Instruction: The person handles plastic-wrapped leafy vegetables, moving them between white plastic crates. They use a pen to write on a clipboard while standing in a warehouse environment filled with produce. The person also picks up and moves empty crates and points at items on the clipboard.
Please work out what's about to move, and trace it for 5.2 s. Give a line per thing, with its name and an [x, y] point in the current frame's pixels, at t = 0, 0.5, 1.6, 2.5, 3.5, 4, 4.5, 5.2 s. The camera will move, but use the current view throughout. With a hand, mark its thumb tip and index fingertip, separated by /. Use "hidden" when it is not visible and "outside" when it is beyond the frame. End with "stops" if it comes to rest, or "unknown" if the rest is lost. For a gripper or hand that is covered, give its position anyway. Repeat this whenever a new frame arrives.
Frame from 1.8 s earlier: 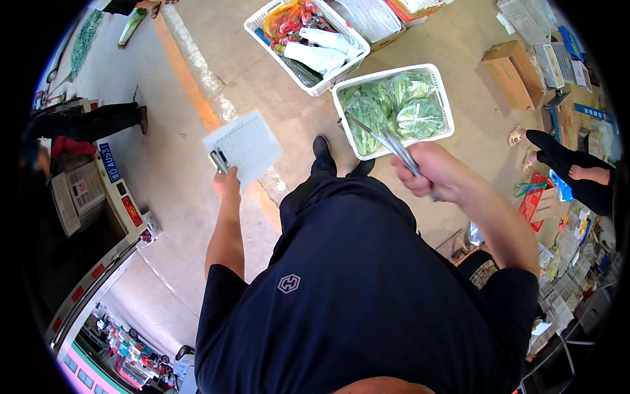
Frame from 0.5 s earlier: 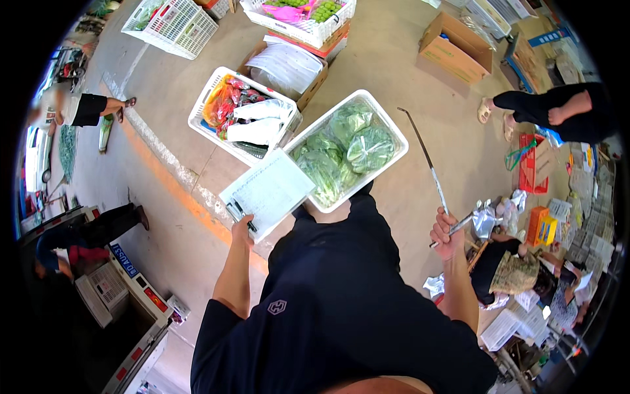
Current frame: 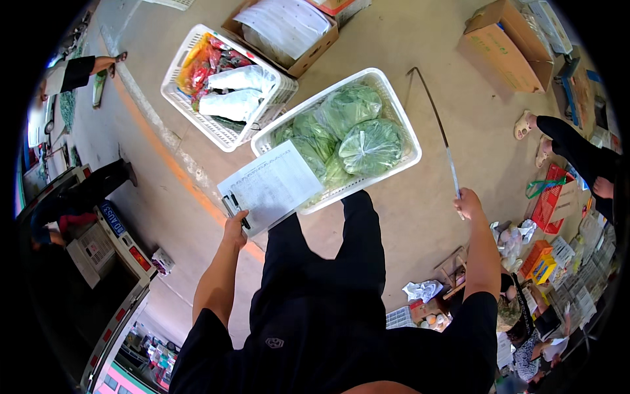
clipboard with paper and pen: [271, 187] [299, 168] [231, 124] [188, 68] [162, 64] [154, 67] [159, 65] [210, 26]
white crate of plastic-wrapped leafy greens: [337, 140] [332, 145] [282, 144] [217, 104] [216, 89] [213, 88] [190, 98] [190, 94]
left hand: [246, 211]/[248, 207] [277, 189]/[279, 185] [205, 141]/[209, 135] [165, 72]/[171, 70] [156, 61]/[161, 60] [151, 69]/[157, 66] [140, 76]/[139, 80] [194, 74]/[203, 62]
right hand: [453, 199]/[454, 198] [409, 110]/[408, 115] [426, 171]/[420, 185] [319, 144]/[310, 157] [321, 130]/[310, 147] [318, 140]/[309, 156] [291, 139]/[291, 153] [263, 146]/[278, 129]

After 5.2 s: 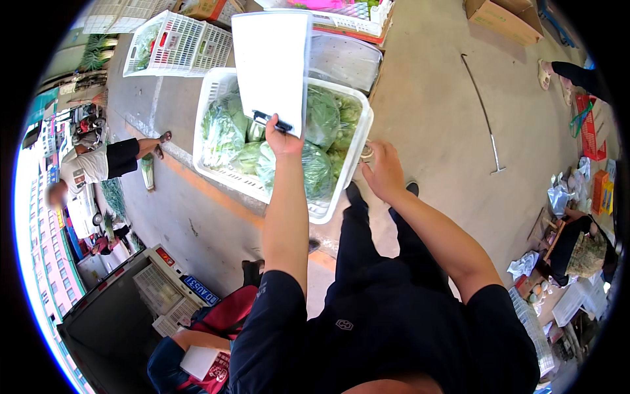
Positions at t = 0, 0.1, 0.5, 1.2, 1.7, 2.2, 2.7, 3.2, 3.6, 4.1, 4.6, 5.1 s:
clipboard with paper and pen: [273, 71] [275, 72] [312, 80] [353, 98] [322, 104] [331, 105] [351, 125] [398, 80] outside outside outside hidden
long metal hook with T-handle: [484, 110] [484, 110] [484, 110] [484, 110] [482, 115] [488, 101] [520, 79] outside hidden hidden hidden hidden
left hand: [274, 116]/[277, 105] [284, 112]/[287, 101] [310, 124]/[312, 115] [334, 115]/[326, 119] [331, 105]/[313, 110] [327, 120]/[322, 125] [340, 142]/[325, 152] [394, 87]/[383, 97] outside outside outside unknown
right hand: [364, 163]/[373, 145] [381, 165]/[386, 155] [441, 172]/[442, 171] [491, 149]/[491, 151] [485, 134]/[490, 133] [490, 119]/[493, 121] [537, 103]/[539, 107] [524, 3]/[527, 8] unknown

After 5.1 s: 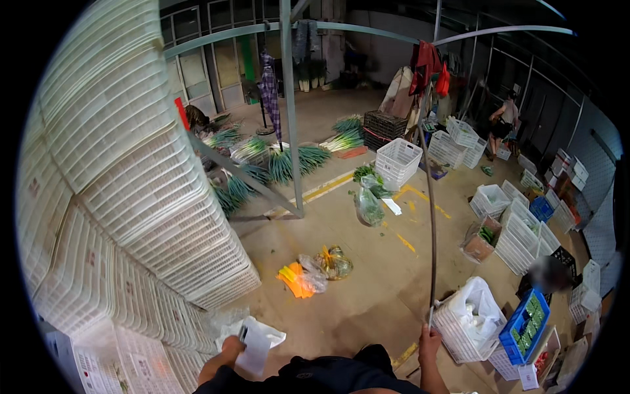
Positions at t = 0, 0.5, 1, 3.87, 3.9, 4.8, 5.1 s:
clipboard with paper and pen: [253, 346] [284, 315] [284, 272] [399, 336] [400, 338] [387, 359] [391, 375]
long metal hook with T-handle: [434, 241] [426, 120] [376, 84] hidden hidden hidden hidden
left hand: [245, 349]/[239, 348] [275, 319]/[273, 324] [280, 277]/[278, 284] [416, 325]/[418, 325] [417, 325]/[419, 326] [401, 343]/[404, 340] [407, 359]/[409, 356]
right hand: [426, 325]/[422, 338] [431, 163]/[425, 173] [384, 105]/[382, 113] [249, 262]/[247, 260] [243, 269]/[241, 267] [132, 343]/[125, 338] [154, 345]/[143, 339]

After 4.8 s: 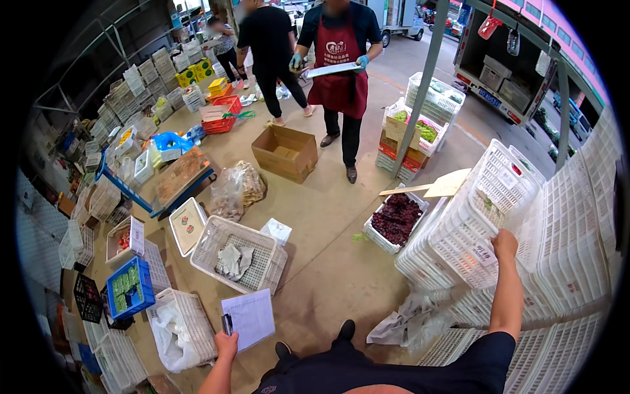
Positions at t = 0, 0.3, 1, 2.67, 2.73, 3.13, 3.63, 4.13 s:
clipboard with paper and pen: [248, 320] [244, 303] [223, 313] [295, 322] [305, 332] [326, 385] outside outside
empty white plastic crate with red-lettered label: [498, 200] [492, 226] [362, 345] outside outside outside hidden hidden
left hand: [235, 335]/[232, 337] [230, 316]/[227, 318] [207, 319]/[205, 318] [287, 310]/[292, 304] [300, 320]/[306, 315] [326, 380]/[331, 372] outside outside
right hand: [493, 242]/[500, 239] [475, 267]/[487, 263] [411, 384]/[412, 385] outside outside outside unknown

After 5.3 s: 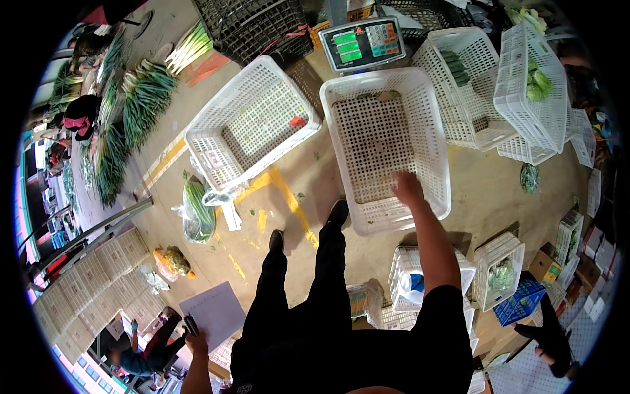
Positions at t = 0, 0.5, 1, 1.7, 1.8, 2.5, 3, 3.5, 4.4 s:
clipboard with paper and pen: [213, 316] [226, 329] [227, 318] [208, 260] [200, 269] [172, 316] [189, 325] [231, 323] [215, 348]
left hand: [199, 332]/[197, 331] [220, 347]/[217, 345] [221, 340]/[220, 341] [206, 290]/[207, 281] [200, 296]/[200, 286] [185, 332]/[182, 320] [198, 341]/[191, 323] [234, 345]/[225, 324] [222, 360]/[217, 346]
right hand: [395, 189]/[396, 175] [392, 64]/[402, 38] [406, 57]/[401, 34] [231, 302]/[223, 297] [217, 317]/[209, 308] [200, 348]/[193, 348] [205, 347]/[187, 344] [278, 350]/[247, 362] [249, 361]/[206, 366]

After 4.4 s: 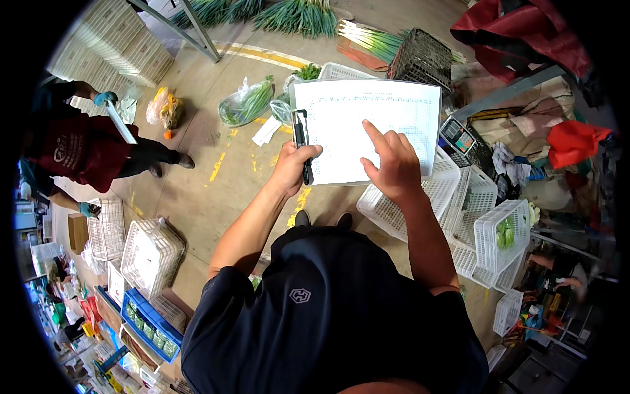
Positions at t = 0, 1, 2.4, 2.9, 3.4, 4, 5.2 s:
clipboard with paper and pen: [366, 131] [410, 135] [404, 127] [409, 138] [416, 142] [422, 156] [323, 262]
left hand: [320, 148]/[327, 139] [371, 147]/[374, 139] [367, 133]/[369, 127] [374, 146]/[376, 139] [381, 148]/[383, 142] [390, 165]/[389, 157] [330, 280]/[325, 272]
right hand: [369, 163]/[369, 125] [413, 161]/[417, 122] [407, 149]/[410, 110] [413, 160]/[417, 122] [421, 163]/[425, 127] [428, 176]/[432, 141] [350, 256]/[311, 254]

